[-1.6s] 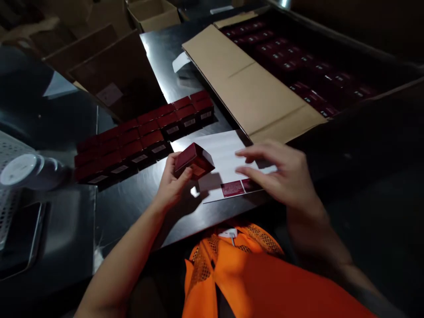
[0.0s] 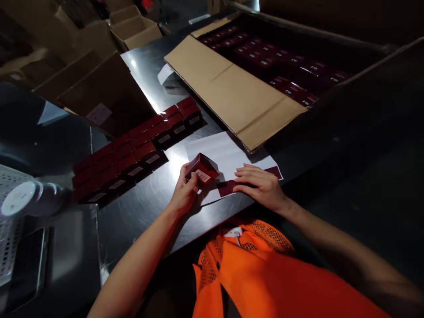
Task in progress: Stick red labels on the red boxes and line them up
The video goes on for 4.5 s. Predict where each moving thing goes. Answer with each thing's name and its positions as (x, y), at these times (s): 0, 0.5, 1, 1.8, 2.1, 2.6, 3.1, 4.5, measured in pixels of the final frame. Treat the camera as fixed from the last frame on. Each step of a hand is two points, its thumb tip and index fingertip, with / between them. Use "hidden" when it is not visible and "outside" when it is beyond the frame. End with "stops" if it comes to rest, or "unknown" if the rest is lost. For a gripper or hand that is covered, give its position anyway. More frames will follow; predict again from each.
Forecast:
small dark red box: (202, 171) (202, 171) (201, 170) (211, 178) (213, 184) (215, 182) (213, 181) (217, 186)
red label: (227, 188) (227, 188) (286, 116) (236, 144) (222, 183) (250, 127) (244, 137) (215, 186)
left hand: (197, 169)/(196, 165) (198, 170)/(196, 165) (189, 179)/(194, 160) (208, 190)/(202, 172) (209, 192)/(203, 174) (208, 191)/(204, 175) (211, 192)/(203, 173) (210, 193)/(207, 175)
right hand: (234, 186)/(234, 184) (234, 186)/(233, 183) (236, 195)/(268, 143) (230, 182)/(251, 156) (227, 174)/(232, 171) (231, 161)/(260, 135) (241, 157)/(260, 140) (219, 174)/(221, 174)

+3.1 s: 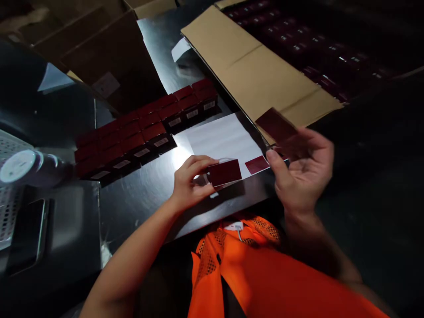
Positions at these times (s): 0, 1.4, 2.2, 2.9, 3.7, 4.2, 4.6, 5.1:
small dark red box: (224, 173) (229, 178) (225, 177) (225, 168) (194, 112) (176, 123) stops
red label: (276, 126) (231, 177) (229, 177) (221, 167) hidden hidden hidden hidden
left hand: (225, 184)/(219, 163) (223, 184)/(224, 165) (223, 182)/(222, 166) (226, 184)/(216, 152) (232, 201)/(222, 182) (232, 195)/(230, 165) (234, 198)/(233, 172) (230, 191)/(232, 172)
right hand: (268, 150)/(295, 132) (238, 166)/(240, 166) (235, 168)/(238, 165) (239, 172)/(235, 150) (184, 129)/(180, 107) (256, 181)/(247, 164) (254, 186)/(247, 171) (252, 186)/(253, 176)

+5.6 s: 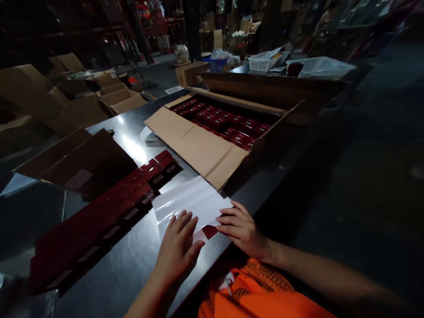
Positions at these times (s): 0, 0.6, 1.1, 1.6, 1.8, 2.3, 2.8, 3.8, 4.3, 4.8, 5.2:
small dark red box: hidden hidden (213, 114) (147, 209) (154, 212) (156, 219) (152, 223) (151, 223) (152, 223) (151, 225) (180, 227)
red label: (210, 231) (207, 89) (219, 83) (134, 186) (137, 183) (145, 174) (138, 210) (133, 227) (134, 227) (146, 228) (173, 227)
left hand: (200, 240)/(198, 219) (199, 242)/(195, 218) (185, 231)/(184, 213) (157, 224)/(130, 206) (159, 222)/(144, 209) (163, 224)/(147, 211) (162, 223)/(141, 208) (156, 220)/(145, 217) (157, 221)/(146, 217) (163, 225)/(145, 220) (185, 237)/(175, 220)
right hand: (222, 228)/(215, 230) (202, 126)/(208, 98) (204, 117)/(220, 90) (151, 204)/(155, 178) (160, 197)/(163, 172) (165, 183)/(169, 169) (154, 199)/(161, 191) (155, 216)/(153, 209) (154, 216)/(153, 208) (162, 199)/(161, 175) (230, 214)/(224, 205)

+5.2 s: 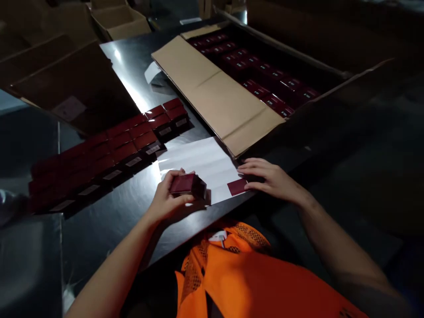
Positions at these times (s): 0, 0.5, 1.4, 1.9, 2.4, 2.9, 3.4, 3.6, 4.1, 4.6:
small dark red box: (187, 185) (192, 182) (107, 169) (150, 166) (152, 171) (153, 171) (155, 171) (158, 169) (132, 131) (132, 137)
red label: (238, 186) (237, 187) (208, 168) (184, 152) (180, 174) (180, 175) (180, 176) (179, 174) (176, 128) hidden
left hand: (193, 196)/(183, 178) (193, 188)/(182, 176) (171, 175)/(142, 151) (175, 176)/(163, 162) (174, 178)/(169, 165) (173, 178)/(169, 165) (176, 177)/(170, 166) (178, 179)/(168, 166) (198, 197)/(187, 172) (200, 206)/(190, 184)
right hand: (245, 184)/(239, 174) (246, 185)/(240, 182) (169, 172)/(172, 112) (180, 143)/(185, 140) (172, 162)/(177, 163) (171, 163)/(175, 164) (174, 165)/(173, 159) (182, 148)/(186, 114) (182, 135)/(171, 118) (170, 138)/(162, 115)

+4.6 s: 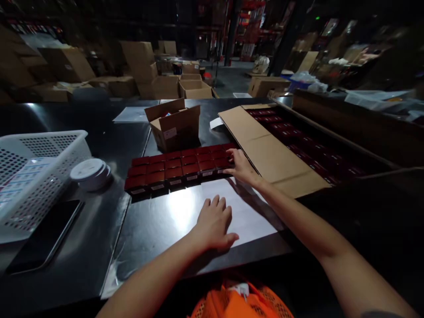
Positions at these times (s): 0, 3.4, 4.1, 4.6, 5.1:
full sheet of red labels: hidden (112, 253) (266, 240) (254, 241) (249, 239)
red label: hidden hidden (223, 224) (216, 212) (216, 208)
left hand: (238, 238)/(229, 213) (154, 179)/(138, 192) (207, 242)/(201, 217) (215, 211)/(212, 200) (216, 208)/(213, 203)
right hand: (224, 169)/(224, 152) (253, 223)/(249, 215) (231, 238)/(230, 210) (230, 226)/(225, 207) (218, 210)/(215, 201)

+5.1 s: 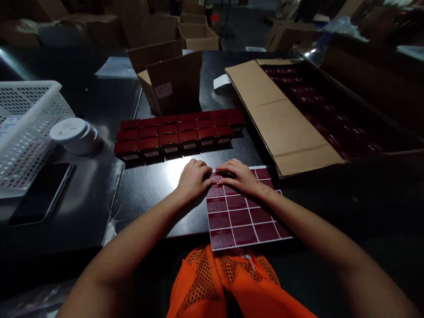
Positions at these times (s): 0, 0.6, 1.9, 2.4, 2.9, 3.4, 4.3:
red label: (215, 179) (215, 179) (215, 179) (215, 179) (215, 179) (215, 179) (255, 155)
left hand: (215, 179)/(212, 173) (214, 179)/(206, 167) (221, 172)/(215, 170) (216, 165)/(215, 164) (218, 163)/(214, 162) (218, 165)/(215, 161) (266, 153)/(257, 157)
right hand: (217, 180)/(214, 171) (217, 185)/(216, 166) (226, 174)/(220, 169) (224, 175)/(216, 169) (222, 176)/(215, 170) (221, 179)/(214, 175) (265, 155)/(273, 134)

